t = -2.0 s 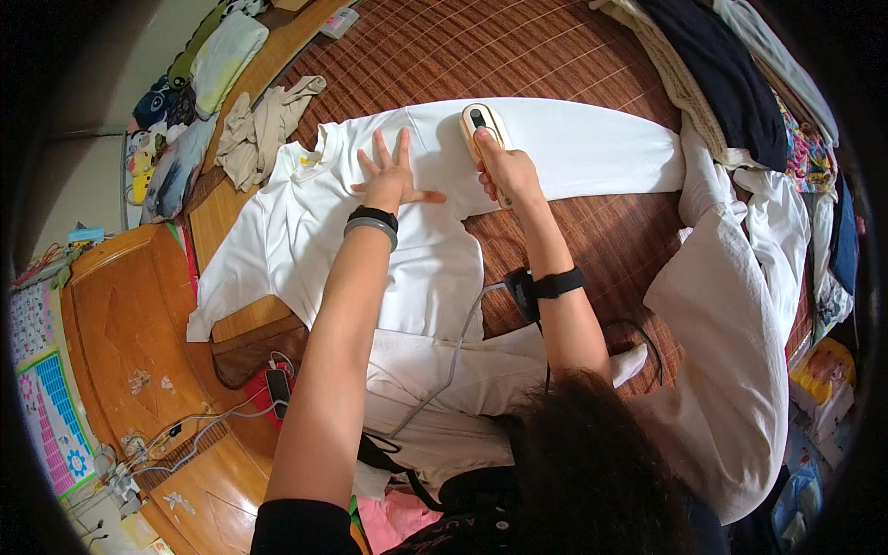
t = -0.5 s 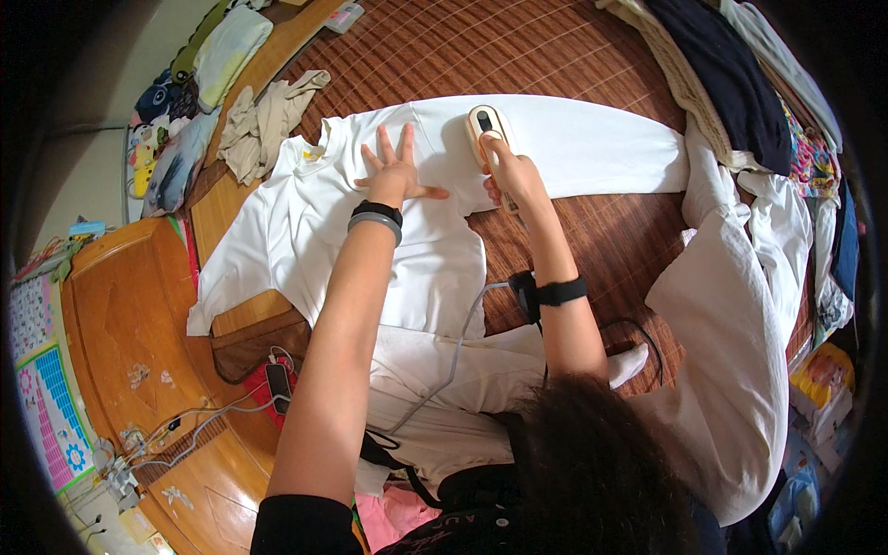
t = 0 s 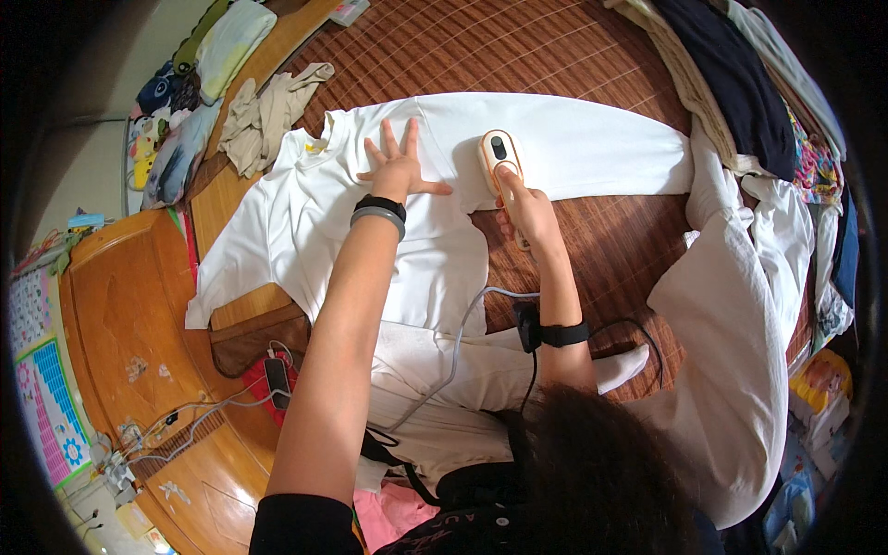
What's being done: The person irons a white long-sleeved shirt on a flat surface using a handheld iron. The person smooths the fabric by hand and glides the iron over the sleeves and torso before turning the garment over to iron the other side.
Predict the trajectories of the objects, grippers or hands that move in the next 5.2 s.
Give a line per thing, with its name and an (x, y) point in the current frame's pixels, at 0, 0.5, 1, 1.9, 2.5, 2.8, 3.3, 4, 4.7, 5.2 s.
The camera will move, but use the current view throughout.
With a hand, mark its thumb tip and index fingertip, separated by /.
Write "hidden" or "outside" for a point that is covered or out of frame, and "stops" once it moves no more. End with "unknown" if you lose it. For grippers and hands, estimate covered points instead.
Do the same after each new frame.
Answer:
cream handheld iron: (502, 166) (454, 129) (443, 106) (443, 101) (447, 105) (468, 152) (481, 149) (609, 137) (661, 151) (578, 136)
white long-sleeved shirt: (386, 234) (386, 234) (386, 234) (386, 234) (386, 234) (386, 234) (386, 234) (386, 234) (386, 234) (357, 243)
right hand: (503, 166)/(501, 204) (448, 117)/(456, 156) (434, 90)/(444, 129) (426, 86)/(442, 125) (436, 89)/(448, 132) (467, 142)/(479, 188) (480, 137)/(488, 184) (619, 120)/(606, 157) (679, 137)/(664, 173) (588, 119)/(579, 164)

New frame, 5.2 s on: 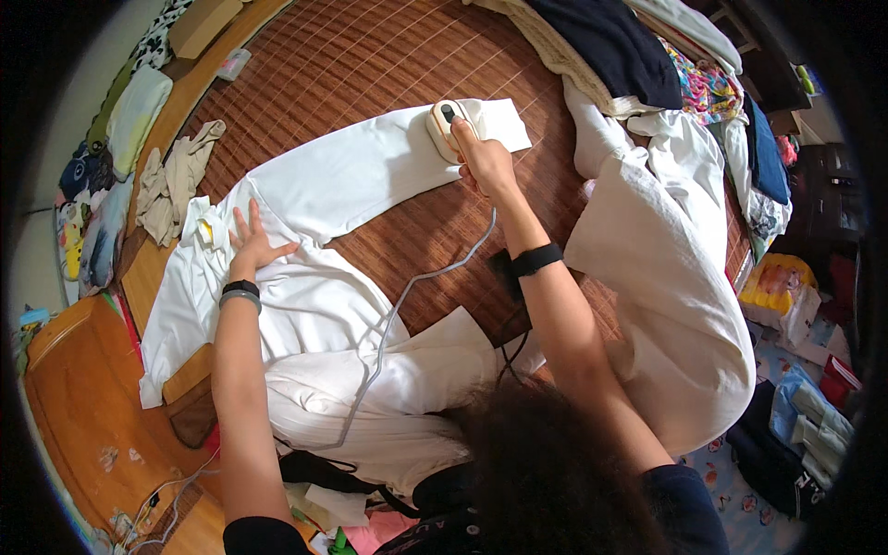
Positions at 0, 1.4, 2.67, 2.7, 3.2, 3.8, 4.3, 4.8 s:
cream handheld iron: (452, 133) (432, 143) (460, 133) (461, 132) (427, 145) (431, 137) stops
right hand: (457, 115)/(460, 159) (435, 134)/(450, 167) (471, 115)/(471, 153) (470, 115)/(471, 152) (447, 142)/(421, 167) (458, 140)/(429, 170) stops

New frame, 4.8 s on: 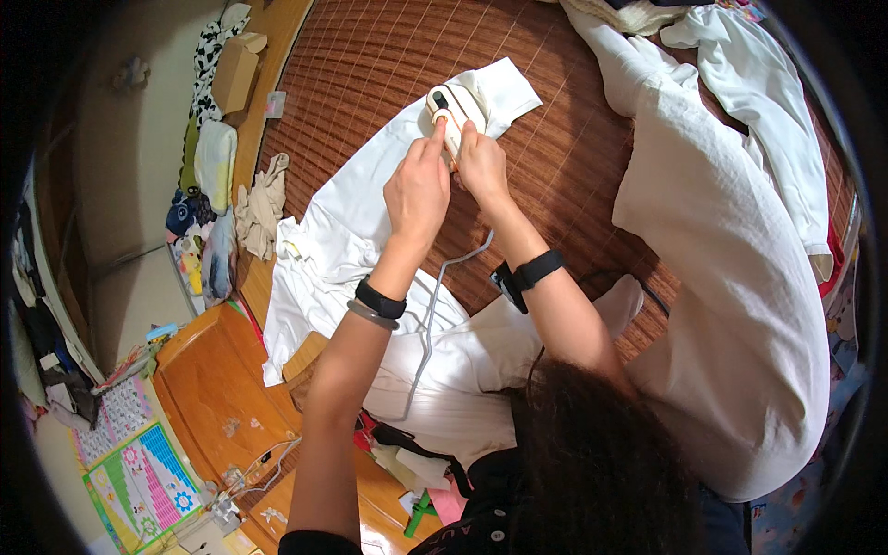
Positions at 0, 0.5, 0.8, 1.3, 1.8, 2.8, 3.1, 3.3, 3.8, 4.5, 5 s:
cream handheld iron: (450, 118) (449, 114) (448, 122) (455, 119) (381, 176) (377, 227) (379, 213) (379, 223) (412, 284) (407, 267) (404, 258)
left hand: (440, 154)/(443, 121) (443, 143)/(446, 125) (416, 172)/(405, 131) (407, 221)/(409, 209) (345, 210)/(354, 211) (385, 237)/(353, 210) (377, 226)/(351, 200) (383, 240)/(353, 212) (397, 275)/(403, 252) (394, 264)/(398, 242) (394, 262)/(392, 231)
right hand: (470, 118)/(454, 156) (469, 114)/(462, 144) (468, 110)/(450, 147) (446, 98)/(458, 128) (396, 167)/(392, 192) (388, 250)/(424, 221) (389, 224)/(392, 187) (388, 233)/(388, 189) (424, 322)/(406, 268) (400, 294)/(423, 242) (394, 277)/(418, 220)

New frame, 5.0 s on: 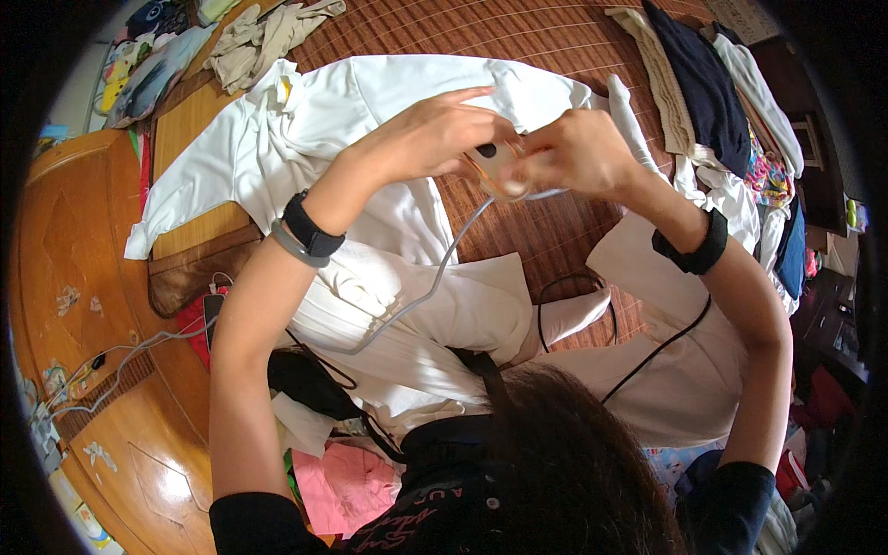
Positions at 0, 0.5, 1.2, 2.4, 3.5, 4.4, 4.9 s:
cream handheld iron: (502, 166) (503, 130) (487, 129) (472, 63) (460, 95) stops
left hand: (473, 163)/(515, 139) (479, 137)/(499, 92) (462, 136)/(484, 96) (447, 57)/(443, 88) (450, 78)/(465, 104) stops
right hand: (505, 176)/(534, 148) (518, 110)/(549, 163) (496, 124)/(534, 161) (484, 48)/(471, 82) (460, 118)/(451, 149) stops

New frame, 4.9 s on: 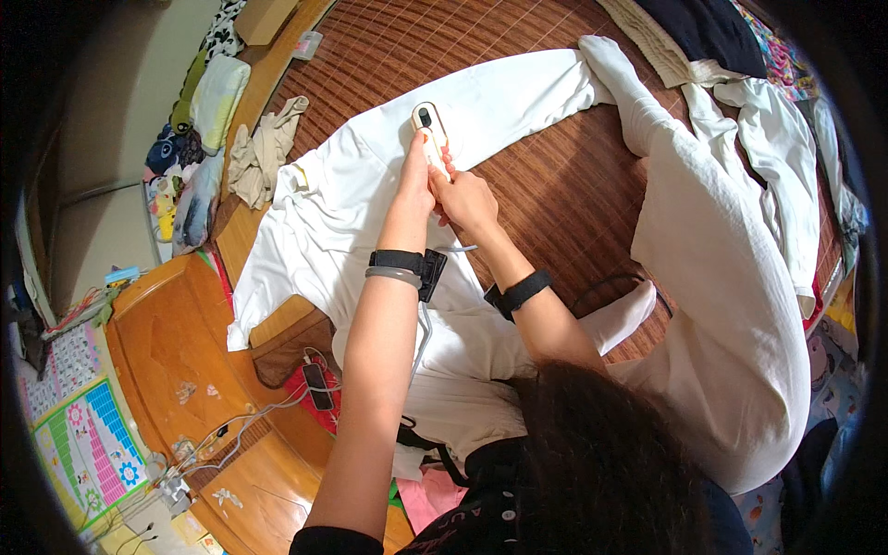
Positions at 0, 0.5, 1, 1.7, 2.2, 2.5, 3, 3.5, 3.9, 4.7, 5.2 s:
cream handheld iron: (430, 137) (427, 137) (428, 136) (434, 130) (533, 84) (564, 78) (415, 129) (544, 82) (518, 91) stops
left hand: (415, 124)/(443, 140) (417, 125)/(445, 143) (414, 126)/(443, 147) (435, 177)/(381, 149) (433, 184)/(380, 145) unknown
right hand: (433, 165)/(442, 198) (431, 166)/(440, 202) (430, 165)/(441, 202) (430, 133)/(430, 154) (545, 77)/(545, 99) (575, 71)/(567, 89) (413, 126)/(424, 151) (554, 73)/(558, 98) (522, 82)/(523, 110) (525, 78)/(529, 108) (522, 86)/(520, 114)

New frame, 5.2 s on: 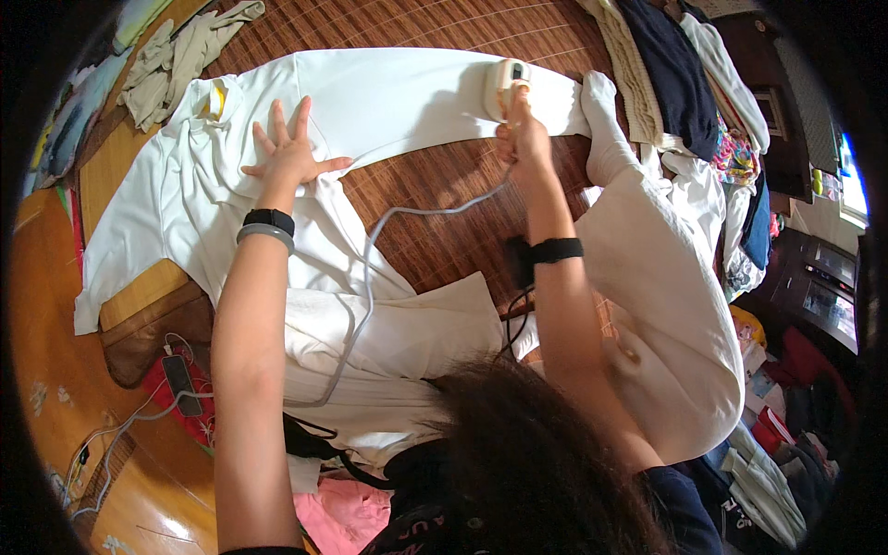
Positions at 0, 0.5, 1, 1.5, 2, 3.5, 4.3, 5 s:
cream handheld iron: (511, 92) (348, 99) (493, 86) (520, 89) (357, 81) (494, 114) (562, 123) (674, 78)
white long-sleeved shirt: (272, 197) (272, 197) (272, 197) (272, 197) (272, 197) (272, 197) (272, 197) (299, 177)
right hand: (523, 89)/(499, 112) (346, 99)/(344, 134) (511, 84)/(490, 114) (537, 84)/(512, 107) (365, 72)/(365, 109) (502, 123)/(485, 146) (575, 122)/(554, 143) (712, 116)/(660, 127)

